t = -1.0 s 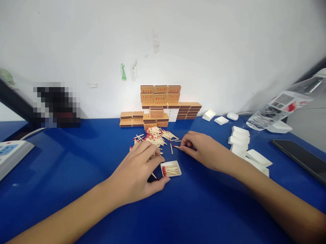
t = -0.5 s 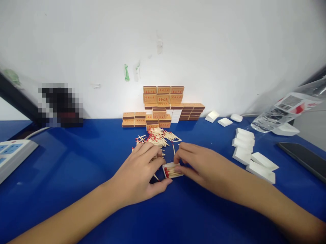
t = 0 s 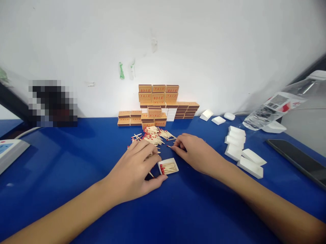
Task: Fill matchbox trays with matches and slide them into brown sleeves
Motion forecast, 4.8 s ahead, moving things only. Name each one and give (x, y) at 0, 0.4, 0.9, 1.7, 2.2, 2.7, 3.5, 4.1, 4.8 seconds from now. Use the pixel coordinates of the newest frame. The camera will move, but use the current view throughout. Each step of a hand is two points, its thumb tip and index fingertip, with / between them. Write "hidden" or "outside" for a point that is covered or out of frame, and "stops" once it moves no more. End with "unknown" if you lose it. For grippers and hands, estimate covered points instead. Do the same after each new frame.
red-tipped match: (169, 146) (174, 148) (180, 151) (167, 164) (168, 166) hidden hidden hidden hidden
small bunch of matches: hidden hidden hidden hidden hidden hidden (165, 135) (170, 134) (165, 163)
right hand: (174, 146)/(177, 150) (175, 148)/(176, 150) (177, 143)/(185, 151) (172, 161)/(175, 165) (172, 165)/(171, 169) (175, 139)/(174, 140) (165, 131)/(171, 132) (173, 135)/(175, 137) (169, 164)/(169, 165)

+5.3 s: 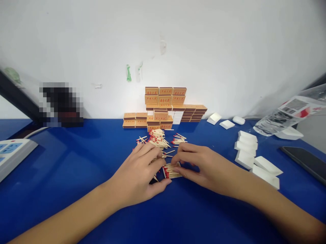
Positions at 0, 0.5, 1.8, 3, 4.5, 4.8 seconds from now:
small bunch of matches: (178, 142) (178, 142) (178, 142) (179, 147) (172, 167) (172, 168)
right hand: (175, 167)/(173, 169) (178, 167)/(176, 171) (178, 166)/(177, 170) (180, 148)/(185, 153) (180, 161)/(179, 165) (180, 170)/(179, 173)

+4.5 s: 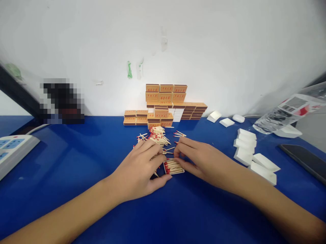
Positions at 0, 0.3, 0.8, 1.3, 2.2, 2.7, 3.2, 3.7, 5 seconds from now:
white matchbox tray: (174, 167) (172, 166) (174, 167) (177, 170) (174, 165) (174, 165) (183, 144) (184, 143) hidden
brown matchbox sleeve: (201, 105) (201, 105) (201, 105) (201, 105) (207, 103) (162, 140) (163, 143) (165, 144) (167, 136)
left hand: (171, 174)/(168, 163) (171, 173)/(165, 164) (172, 174)/(168, 163) (174, 177)/(171, 165) (169, 160)/(168, 136) (161, 150)/(159, 135) (160, 151)/(160, 135) (160, 153)/(163, 136) (161, 147)/(161, 134)
right hand: (180, 158)/(179, 161) (180, 167)/(179, 169) (180, 164)/(181, 168) (221, 123)/(224, 127) (211, 100)/(210, 109) (179, 177)/(177, 156) (190, 150)/(184, 139) (191, 152)/(186, 139) (174, 151)/(172, 128)

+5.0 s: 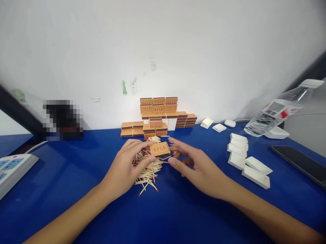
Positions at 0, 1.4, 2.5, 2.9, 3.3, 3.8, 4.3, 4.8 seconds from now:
brown matchbox sleeve: (160, 149) (137, 127) stops
white matchbox tray: (219, 128) (219, 128) (215, 129) (181, 167) (178, 174) (167, 181) stops
left hand: (155, 159)/(156, 147) (137, 132)/(136, 125) (147, 161)/(146, 159) (154, 169)/(151, 170) (164, 186)/(161, 169) (163, 187)/(162, 175) (163, 189)/(162, 178) (163, 190)/(162, 177)
right hand: (168, 163)/(166, 140) (187, 145)/(183, 148) (215, 130)/(219, 132) (179, 161)/(190, 171) (182, 183)/(181, 173) (182, 150)/(185, 149) (182, 148)/(184, 151) (176, 152)/(180, 155)

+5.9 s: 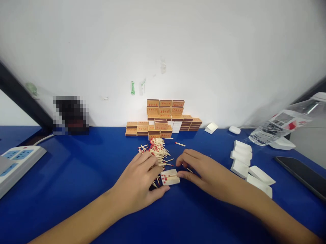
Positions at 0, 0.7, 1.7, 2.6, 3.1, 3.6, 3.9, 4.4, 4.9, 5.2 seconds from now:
white matchbox tray: (170, 178) (171, 180) (171, 183) (170, 183) (173, 183) (172, 184) (172, 183) (171, 185) (171, 182) (170, 180)
small bunch of matches: (170, 177) (171, 180) (171, 184) (169, 183) hidden hidden hidden hidden hidden hidden
red-tipped match: (189, 170) hidden (197, 161) (197, 161) (197, 161) (197, 161) (188, 162) (177, 147) (177, 152) (168, 179)
red-tipped match: (180, 144) (180, 144) (180, 144) (180, 144) (180, 144) (180, 144) (180, 144) (178, 144) (174, 147) (174, 147)
left hand: (168, 185)/(164, 175) (169, 188)/(166, 175) (171, 191)/(166, 179) (171, 191)/(166, 180) (172, 194)/(167, 180) (172, 193)/(166, 179) (171, 195)/(165, 180) (171, 193)/(164, 180) (169, 191)/(165, 177) (170, 190)/(166, 175)
right hand: (177, 172)/(178, 169) (181, 169)/(182, 173) (178, 179)/(179, 184) (173, 183)/(174, 186) (187, 159)/(192, 161) (195, 152)/(193, 155) (191, 158)/(192, 160) (181, 145)/(183, 144) (183, 149)/(183, 152) (177, 173)/(180, 178)

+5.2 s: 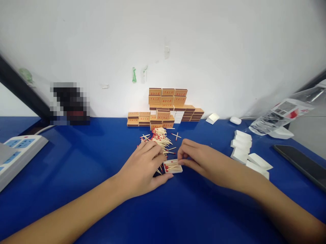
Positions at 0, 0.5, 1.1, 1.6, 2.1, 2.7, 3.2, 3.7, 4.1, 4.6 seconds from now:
white matchbox tray: (173, 167) (173, 169) (172, 166) (170, 167) (171, 168) (171, 168) (156, 137) (151, 134) (153, 136) (154, 137)
red-tipped match: (176, 136) (175, 135) (177, 155) (170, 164) hidden hidden hidden hidden hidden hidden
left hand: (173, 175)/(168, 162) (172, 177)/(167, 165) (171, 173)/(166, 161) (172, 173)/(167, 162) (175, 180)/(168, 164) (171, 175)/(165, 163) (155, 142)/(148, 136) (149, 138)/(144, 134) (152, 142)/(146, 138) (152, 143)/(146, 138)
right hand: (180, 160)/(182, 164) (179, 134)/(176, 135) (184, 151)/(187, 157) (176, 162)/(176, 166) (175, 137)/(174, 138) (176, 152)/(181, 157) (173, 146)/(176, 149) (148, 181)/(149, 171) (153, 176)/(149, 184) (154, 177)/(154, 177)

